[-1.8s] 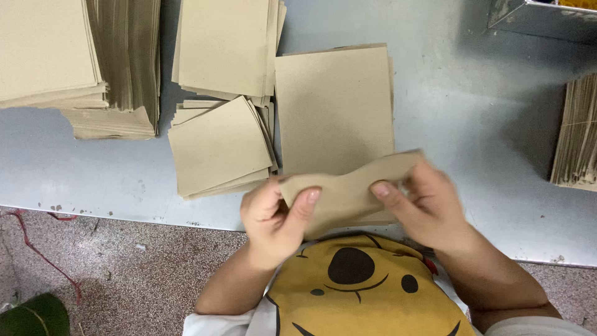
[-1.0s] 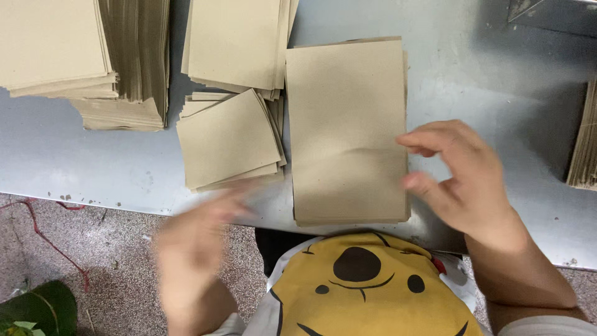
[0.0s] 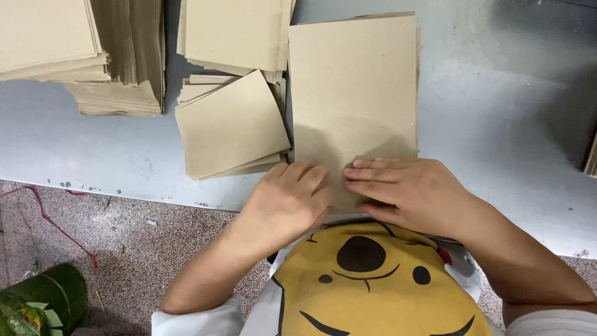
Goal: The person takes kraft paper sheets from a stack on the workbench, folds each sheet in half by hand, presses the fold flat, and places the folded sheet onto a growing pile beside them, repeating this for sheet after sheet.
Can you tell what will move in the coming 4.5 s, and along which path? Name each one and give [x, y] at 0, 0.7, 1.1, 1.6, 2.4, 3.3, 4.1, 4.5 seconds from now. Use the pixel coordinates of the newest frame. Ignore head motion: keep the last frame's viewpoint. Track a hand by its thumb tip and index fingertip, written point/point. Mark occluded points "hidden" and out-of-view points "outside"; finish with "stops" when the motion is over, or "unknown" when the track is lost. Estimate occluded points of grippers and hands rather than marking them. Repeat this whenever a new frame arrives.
kraft paper sheet: [354, 114] [344, 173] [361, 180] [382, 212] [247, 117] [237, 121] stops
kraft paper sheet: hidden [353, 114] [353, 114] [353, 114] [353, 114] [353, 114] [330, 155] [355, 152]
left hand: [320, 208]/[319, 197] [348, 193]/[335, 150] [358, 193]/[336, 156] [371, 218]/[372, 209] [199, 155]/[209, 142] [313, 200]/[316, 192] [336, 169]/[334, 149] [343, 167]/[340, 150]
right hand: [362, 207]/[348, 183] [407, 183]/[415, 152] [404, 173]/[393, 158] [387, 213]/[397, 187] [361, 209]/[362, 164] [361, 215]/[350, 178] [409, 166]/[413, 142] [418, 152]/[403, 135]

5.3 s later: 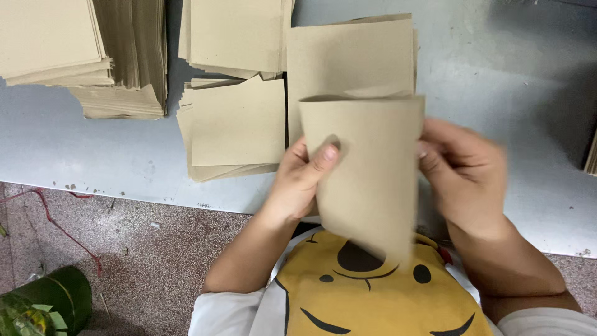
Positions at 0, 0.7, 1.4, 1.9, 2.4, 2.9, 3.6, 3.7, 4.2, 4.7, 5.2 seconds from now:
kraft paper sheet: [364, 168] [208, 115] [333, 167] [356, 180] [376, 195] [234, 120] stops
kraft paper sheet: hidden [485, 69] [339, 104] [339, 104] [339, 104] [359, 114] stops
left hand: [332, 150]/[344, 135] [177, 133]/[170, 108] [321, 170]/[311, 159] [338, 177]/[331, 172] [290, 214]/[294, 210] [255, 178]/[248, 158] [311, 208]/[316, 190] [312, 218]/[314, 196] [312, 206]/[313, 199] [312, 206]/[312, 199] [327, 207]/[313, 202]
right hand: [418, 154]/[412, 131] [531, 133]/[544, 116] [390, 190]/[427, 117] [411, 152]/[421, 119] [420, 142]/[421, 131] [361, 216]/[358, 163] [369, 218]/[359, 167] [369, 216]/[360, 166] [375, 204]/[363, 166] [375, 202]/[364, 164] [366, 208]/[363, 164]

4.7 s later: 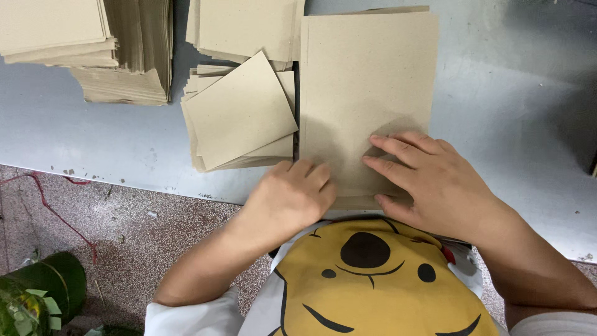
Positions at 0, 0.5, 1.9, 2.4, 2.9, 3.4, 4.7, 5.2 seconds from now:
kraft paper sheet: [368, 106] [369, 107] [379, 157] [374, 158] [386, 171] [407, 190] [232, 110] [232, 110]
left hand: [315, 201]/[315, 194] [331, 203]/[316, 197] [341, 175]/[317, 130] [342, 171]/[332, 152] [338, 172]/[338, 164] [342, 223]/[332, 217] [313, 216]/[306, 181] [325, 211]/[331, 194]
right hand: [379, 200]/[369, 161] [370, 206]/[369, 161] [389, 166]/[390, 153] [405, 162]/[403, 140] [399, 170]/[393, 155] [444, 154]/[441, 154] [375, 197]/[366, 174] [389, 205]/[365, 171]

